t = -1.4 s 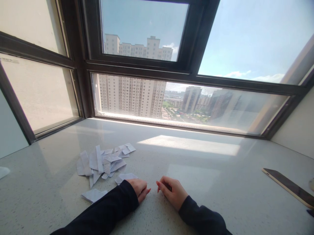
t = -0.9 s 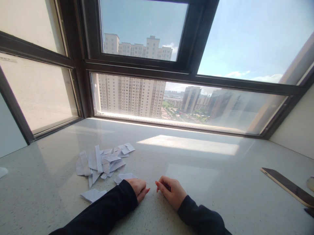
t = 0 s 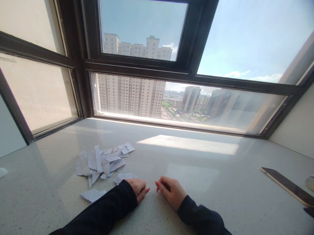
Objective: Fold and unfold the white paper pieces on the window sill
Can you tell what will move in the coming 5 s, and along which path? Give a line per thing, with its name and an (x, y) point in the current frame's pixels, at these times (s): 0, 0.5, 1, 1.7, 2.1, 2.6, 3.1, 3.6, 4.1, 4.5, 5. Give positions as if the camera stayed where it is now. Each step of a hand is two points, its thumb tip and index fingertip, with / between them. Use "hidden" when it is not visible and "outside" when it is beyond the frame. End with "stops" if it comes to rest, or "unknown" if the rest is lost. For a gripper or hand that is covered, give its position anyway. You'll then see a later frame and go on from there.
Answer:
pile of folded white paper pieces: (102, 165) (102, 165) (102, 165) (102, 165) (102, 165) (102, 165) (102, 163) (102, 163) (111, 162) (136, 173) (142, 178)
left hand: (148, 188)/(141, 195) (148, 188)/(141, 195) (148, 189)/(141, 195) (148, 188)/(141, 195) (148, 189)/(142, 195) (148, 189)/(142, 195) (126, 161)/(125, 157) (119, 171)/(124, 161) (122, 151)/(117, 145) (149, 165)/(145, 157) (140, 200)/(141, 163)

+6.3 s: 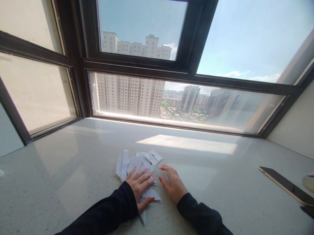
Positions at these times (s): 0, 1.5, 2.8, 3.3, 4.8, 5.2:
pile of folded white paper pieces: (138, 172) (137, 191) stops
square folded white paper: (154, 157) (160, 164) (167, 159) (157, 172) (149, 187) (149, 180)
square folded white paper: hidden hidden hidden hidden (153, 150) (155, 166)
left hand: (153, 202)/(155, 182) (150, 188)/(146, 196) (151, 191)/(147, 197) (139, 165)/(138, 164) (144, 182)/(151, 183) (144, 174)/(137, 155)
right hand: (163, 178)/(160, 171) (167, 172)/(162, 172) (175, 163)/(174, 163) (168, 168)/(165, 169) (157, 151)/(160, 155) (162, 168)/(165, 173)

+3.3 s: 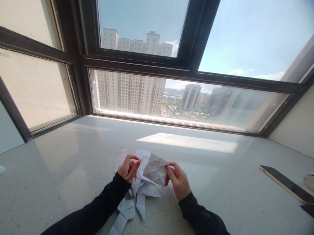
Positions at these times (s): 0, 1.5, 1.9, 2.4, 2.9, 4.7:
square folded white paper: (156, 170) (148, 184) (148, 178) (149, 174) (148, 174) (142, 168)
square folded white paper: hidden (153, 148) (154, 164) (150, 172) (148, 174) (142, 168)
left hand: (138, 162)/(138, 162) (143, 179)/(150, 180) (144, 172)/(137, 153) (144, 171)/(144, 162) (145, 173)/(145, 165) (142, 165)/(141, 162)
right hand: (167, 166)/(165, 167) (156, 149)/(160, 153) (161, 166)/(164, 171) (156, 172)/(159, 178) (156, 172)/(159, 163) (158, 170)/(154, 174)

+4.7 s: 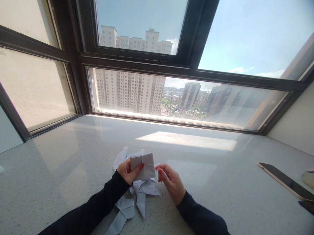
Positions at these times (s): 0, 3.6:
square folded white paper: (142, 166) (130, 155)
square folded white paper: (142, 166) (130, 155)
left hand: (142, 164)/(141, 160) (133, 153)/(130, 151)
right hand: (158, 169)/(154, 173) (169, 160)/(165, 168)

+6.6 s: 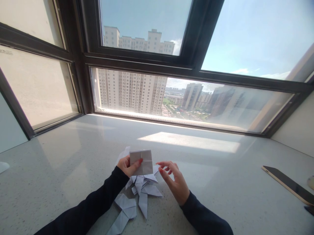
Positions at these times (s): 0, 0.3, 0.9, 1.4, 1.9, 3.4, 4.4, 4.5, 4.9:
square folded white paper: (141, 163) (152, 172) (165, 161) (166, 160) (166, 160) (160, 166) (156, 171) (159, 167) (193, 154)
square folded white paper: (141, 163) (152, 172) (165, 161) (166, 160) (166, 160) (160, 166) (156, 171) (159, 167) (193, 154)
long pointed folded white paper: hidden (137, 158) (137, 160) (136, 158) (126, 152) (120, 153) stops
left hand: (142, 160)/(139, 158) (153, 174)/(153, 173) (136, 160)/(135, 158) (131, 165)/(134, 152) (118, 156)/(125, 148) (147, 161)/(147, 152) (152, 170)/(149, 155) (151, 169)/(149, 157) (146, 173)/(150, 175)
right hand: (160, 170)/(157, 167) (157, 176)/(160, 181) (169, 163)/(168, 163) (170, 163)/(168, 161) (170, 163)/(168, 161) (165, 167)/(166, 174) (160, 169)/(159, 172) (164, 164)/(161, 166) (195, 152)/(196, 155)

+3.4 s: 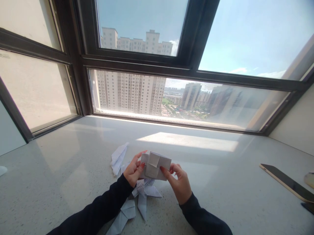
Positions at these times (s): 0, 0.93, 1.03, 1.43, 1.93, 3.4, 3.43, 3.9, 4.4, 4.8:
square folded white paper: (158, 166) (154, 172) (157, 168) (191, 154) stops
square folded white paper: (158, 166) (154, 172) (157, 168) (191, 154) stops
long pointed folded white paper: hidden hidden hidden hidden hidden (158, 167) (157, 169) (169, 173) (154, 193) (174, 178)
long pointed folded white paper: (119, 155) (119, 155) (119, 155) (119, 155) (119, 155) (121, 152) (120, 153) (142, 155) (150, 174) (150, 168)
left hand: (145, 162)/(145, 153) (150, 170)/(147, 156) (149, 170)/(148, 157) (145, 174)/(148, 175) (141, 168)/(145, 168) (119, 157)/(117, 148) (118, 157)/(118, 148) (137, 159)/(138, 151) (150, 189)/(155, 169) (144, 165)/(145, 163)
right hand: (163, 168)/(165, 174) (158, 170)/(157, 172) (162, 165)/(160, 166) (194, 152)/(195, 155) (196, 151)/(197, 150) (172, 159)/(174, 159) (172, 159)/(174, 160) (170, 165)/(163, 160) (152, 181)/(146, 173) (171, 162)/(172, 153)

